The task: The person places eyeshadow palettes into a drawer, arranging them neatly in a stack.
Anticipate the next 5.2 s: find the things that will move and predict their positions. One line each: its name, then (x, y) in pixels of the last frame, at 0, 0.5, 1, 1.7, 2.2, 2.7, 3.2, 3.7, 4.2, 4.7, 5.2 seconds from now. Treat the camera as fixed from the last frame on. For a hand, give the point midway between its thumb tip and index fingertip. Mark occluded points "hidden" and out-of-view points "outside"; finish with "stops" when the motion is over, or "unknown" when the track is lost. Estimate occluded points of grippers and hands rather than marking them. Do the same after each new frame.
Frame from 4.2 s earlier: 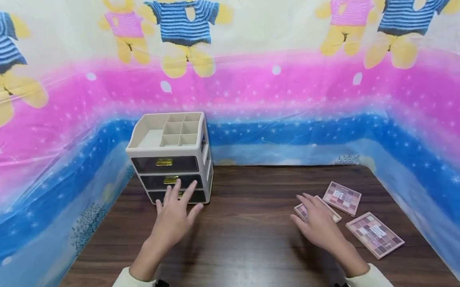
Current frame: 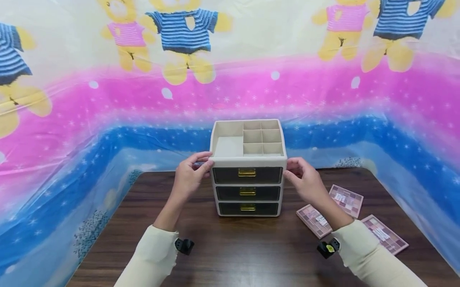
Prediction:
cream three-drawer organizer: (248, 167) (259, 167) stops
clear drawer with gold handle: (247, 175) (259, 174) (259, 174) (259, 177) (260, 185) (261, 195) stops
pink eyeshadow palette: (318, 219) (318, 219) (318, 219) (318, 219) (318, 219) (318, 219) (318, 219) (318, 219) (319, 217) (320, 217) (319, 195)
left hand: (210, 156) (221, 156) stops
right hand: (278, 166) (290, 165) (260, 173) (250, 173) (252, 187) (253, 206) (266, 209) (310, 183) (308, 214) (308, 220) (310, 194)

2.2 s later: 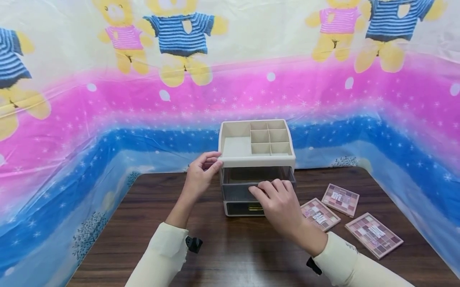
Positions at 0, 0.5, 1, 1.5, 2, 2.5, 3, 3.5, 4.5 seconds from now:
clear drawer with gold handle: (257, 184) (258, 195) stops
pink eyeshadow palette: (318, 216) (318, 216) (318, 216) (318, 216) (315, 215) (316, 215) (315, 194) (307, 162) (268, 196)
right hand: (249, 186) (249, 204) (262, 207) (306, 182) (305, 213) (305, 219) (306, 193) (299, 165) (276, 179)

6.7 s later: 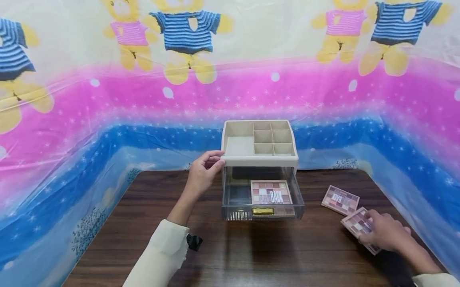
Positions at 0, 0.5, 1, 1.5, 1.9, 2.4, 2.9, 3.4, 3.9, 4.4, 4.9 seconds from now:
pink eyeshadow palette: hidden (342, 199) (308, 173) (280, 174) (268, 193) stops

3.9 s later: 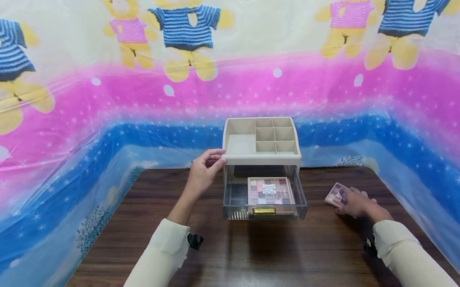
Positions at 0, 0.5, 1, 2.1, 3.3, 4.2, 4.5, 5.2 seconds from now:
clear drawer with gold handle: (263, 194) (263, 194) (263, 194) (263, 194) (263, 194) (263, 193) (263, 187) (262, 176)
pink eyeshadow palette: (342, 199) (342, 198) (341, 195) (291, 173) (279, 194) (270, 184) stops
right hand: (329, 197) (330, 196) (329, 190) (282, 173) (275, 195) (255, 207) (255, 199) (252, 180)

